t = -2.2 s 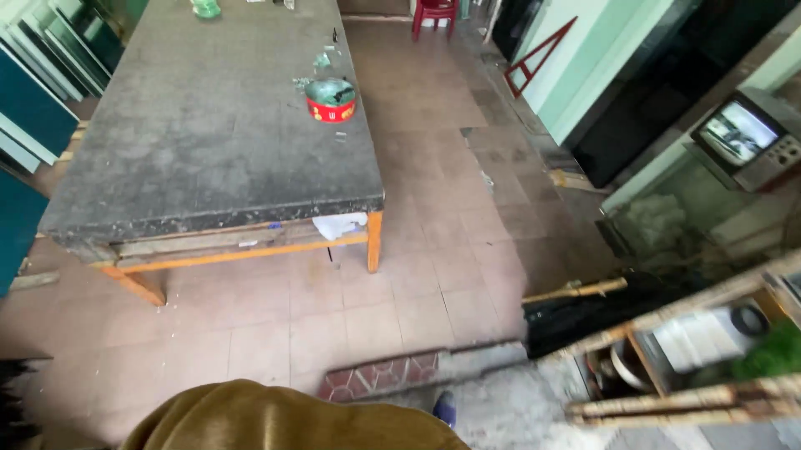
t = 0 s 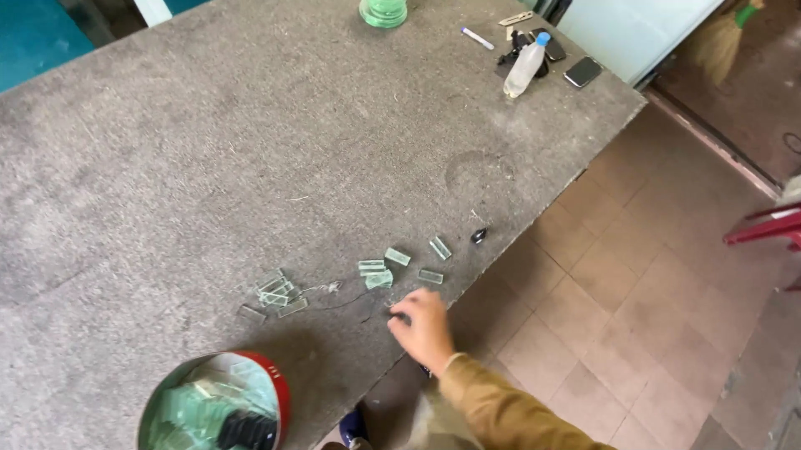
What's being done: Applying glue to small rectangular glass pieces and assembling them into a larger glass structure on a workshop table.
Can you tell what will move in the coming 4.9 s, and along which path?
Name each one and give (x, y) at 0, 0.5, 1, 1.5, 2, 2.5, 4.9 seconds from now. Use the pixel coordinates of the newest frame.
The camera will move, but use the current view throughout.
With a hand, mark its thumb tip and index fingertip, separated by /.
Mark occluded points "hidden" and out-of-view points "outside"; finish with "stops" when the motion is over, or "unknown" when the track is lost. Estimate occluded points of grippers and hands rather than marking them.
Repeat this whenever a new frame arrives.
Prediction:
small black glue bottle: (478, 236) (478, 236) (475, 238) (472, 241) (480, 266) (460, 261) (475, 219)
right hand: (394, 320)/(395, 314) (497, 237)/(496, 227) (479, 241)/(479, 235) (475, 252)/(483, 231) (506, 243)/(478, 231) (467, 274)/(461, 266) unknown

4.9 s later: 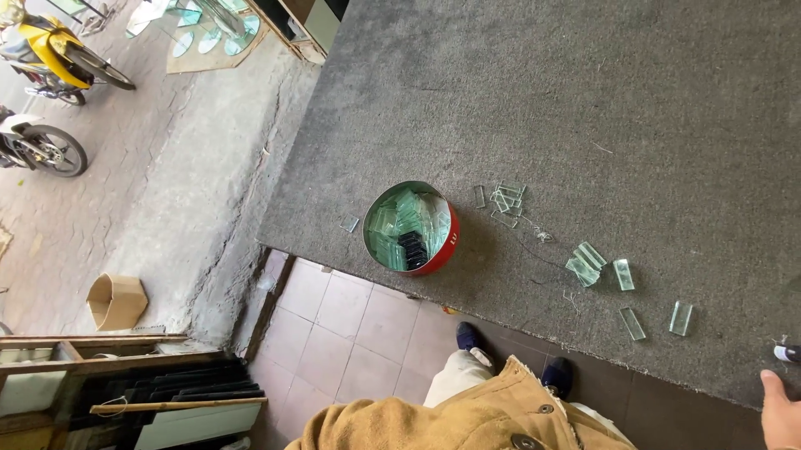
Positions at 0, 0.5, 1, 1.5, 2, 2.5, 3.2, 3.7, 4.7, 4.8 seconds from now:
handful of rectangular glass pieces: hidden hidden hidden hidden hidden hidden hidden (422, 210) (341, 255) (339, 260)

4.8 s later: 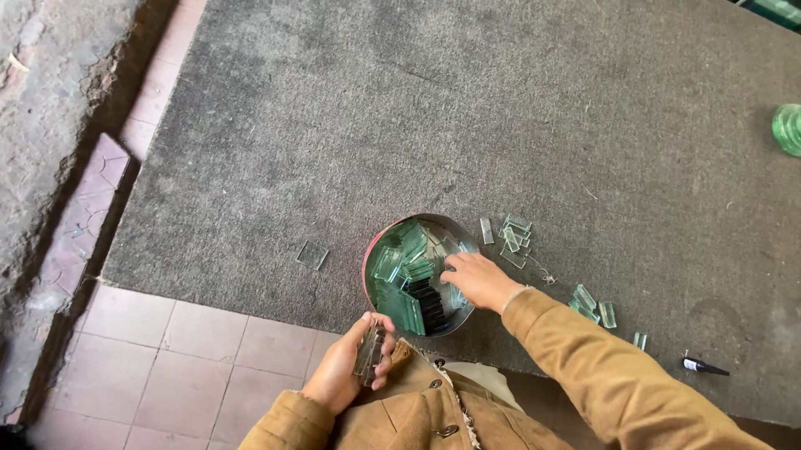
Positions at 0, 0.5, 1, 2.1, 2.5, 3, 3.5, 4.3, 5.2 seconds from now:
handful of rectangular glass pieces: (369, 351) (356, 366) (355, 368) (413, 310) (378, 337) (361, 351) (363, 353) (398, 329) (492, 309)
left hand: (372, 313)/(390, 331) (359, 327)/(376, 341) (352, 330)/(374, 331) (422, 283)/(413, 277) (403, 326)/(399, 320) (389, 333)/(375, 338) (382, 322)/(371, 334) (427, 336)/(413, 335) (504, 321)/(499, 313)
right hand: (474, 288)/(443, 279) (465, 283)/(458, 290) (458, 284)/(453, 292) (408, 327)/(414, 310) (457, 277)/(450, 248) (448, 294)/(431, 255) (442, 289)/(433, 258) (474, 306)/(468, 297) (627, 309)/(624, 311)

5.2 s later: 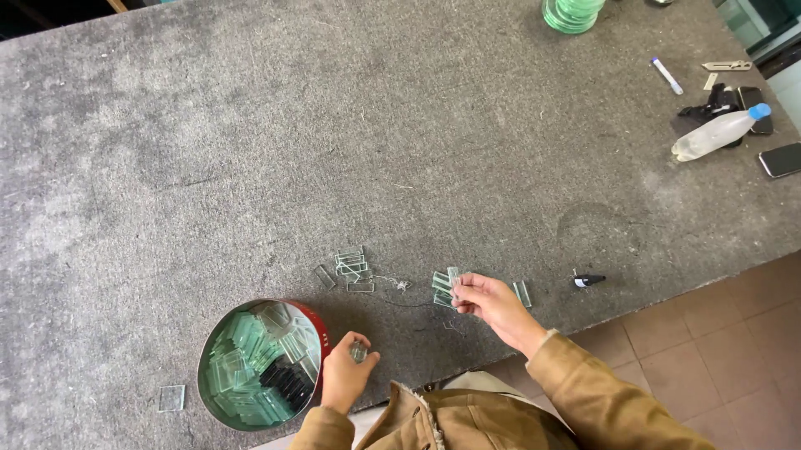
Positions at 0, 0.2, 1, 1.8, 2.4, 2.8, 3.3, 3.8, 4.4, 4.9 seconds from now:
handful of rectangular glass pieces: (358, 351) (371, 336) stops
small rectangular glass piece: (454, 280) (470, 284) (571, 347) (488, 243) (508, 219) (517, 219) stops
small rectangular glass piece: (478, 284) (478, 284) (478, 284) (478, 284) (478, 284) (478, 284) (495, 250) (574, 228) (666, 210) (735, 180)
left hand: (376, 355)/(368, 351) (380, 342)/(376, 336) (376, 337)/(371, 331) stops
right hand: (455, 289)/(454, 292) (468, 296)/(456, 281) (562, 358)/(505, 343) (486, 261)/(471, 242) (505, 230)/(508, 228) (476, 278)/(481, 261) (493, 259)/(482, 246) (572, 253)/(534, 256) (650, 262)/(595, 263) (666, 261)/(605, 275)

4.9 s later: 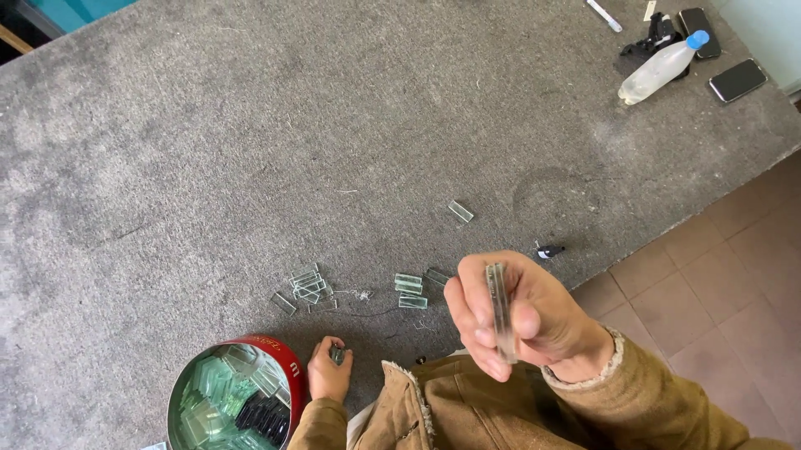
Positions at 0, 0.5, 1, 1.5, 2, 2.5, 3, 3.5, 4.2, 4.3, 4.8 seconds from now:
small rectangular glass piece: (501, 312) (474, 367) (470, 218) (481, 212) stops
small rectangular glass piece: (437, 276) (437, 276) (437, 276) (432, 273) (402, 239) (399, 218) (424, 223) (479, 210) stops
small rectangular glass piece: (487, 280) (487, 280) (487, 280) (487, 280) (487, 280) (487, 280) (487, 280) (487, 280) (465, 264) (471, 266) (491, 267)
right hand: (530, 323)/(491, 323) (475, 403)/(456, 390) (476, 225)/(473, 218) (445, 288)/(447, 269) (425, 274)/(416, 266) (451, 289)/(436, 278) (432, 248)/(429, 245) (477, 222)/(492, 203) (467, 273)/(458, 258) (476, 275)/(462, 262) (507, 271)/(478, 273)

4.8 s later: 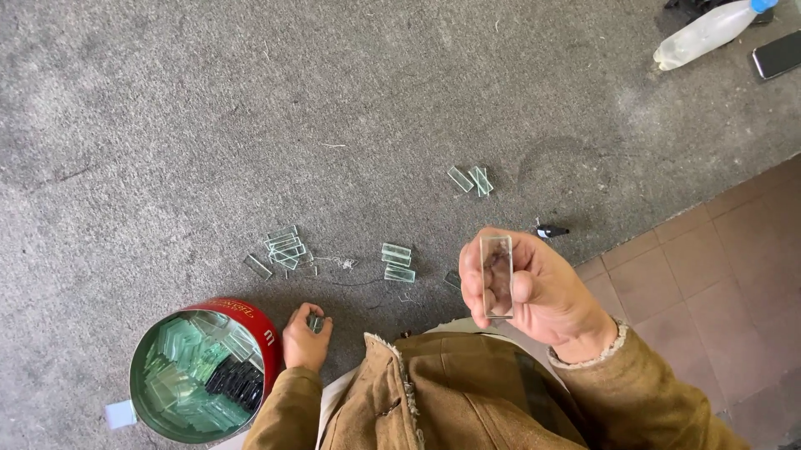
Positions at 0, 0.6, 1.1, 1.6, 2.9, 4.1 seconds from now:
handful of rectangular glass pieces: (314, 323) (315, 323) (314, 322) (318, 323) (316, 329) (311, 361)
small rectangular glass piece: (497, 276) (477, 291) (445, 261) (456, 234) stops
small rectangular glass piece: (452, 279) hidden hidden hidden (435, 267) hidden
left hand: (328, 320)/(321, 319) (328, 321)/(322, 320) (328, 322)/(321, 320) (332, 320)/(326, 321) (320, 306)/(317, 308) (291, 323)/(332, 310)
right hand: (519, 292)/(479, 280) (482, 320)/(477, 271) (436, 278)/(442, 257) (446, 279)/(457, 259) (436, 273)/(444, 261) (310, 358)/(309, 358)

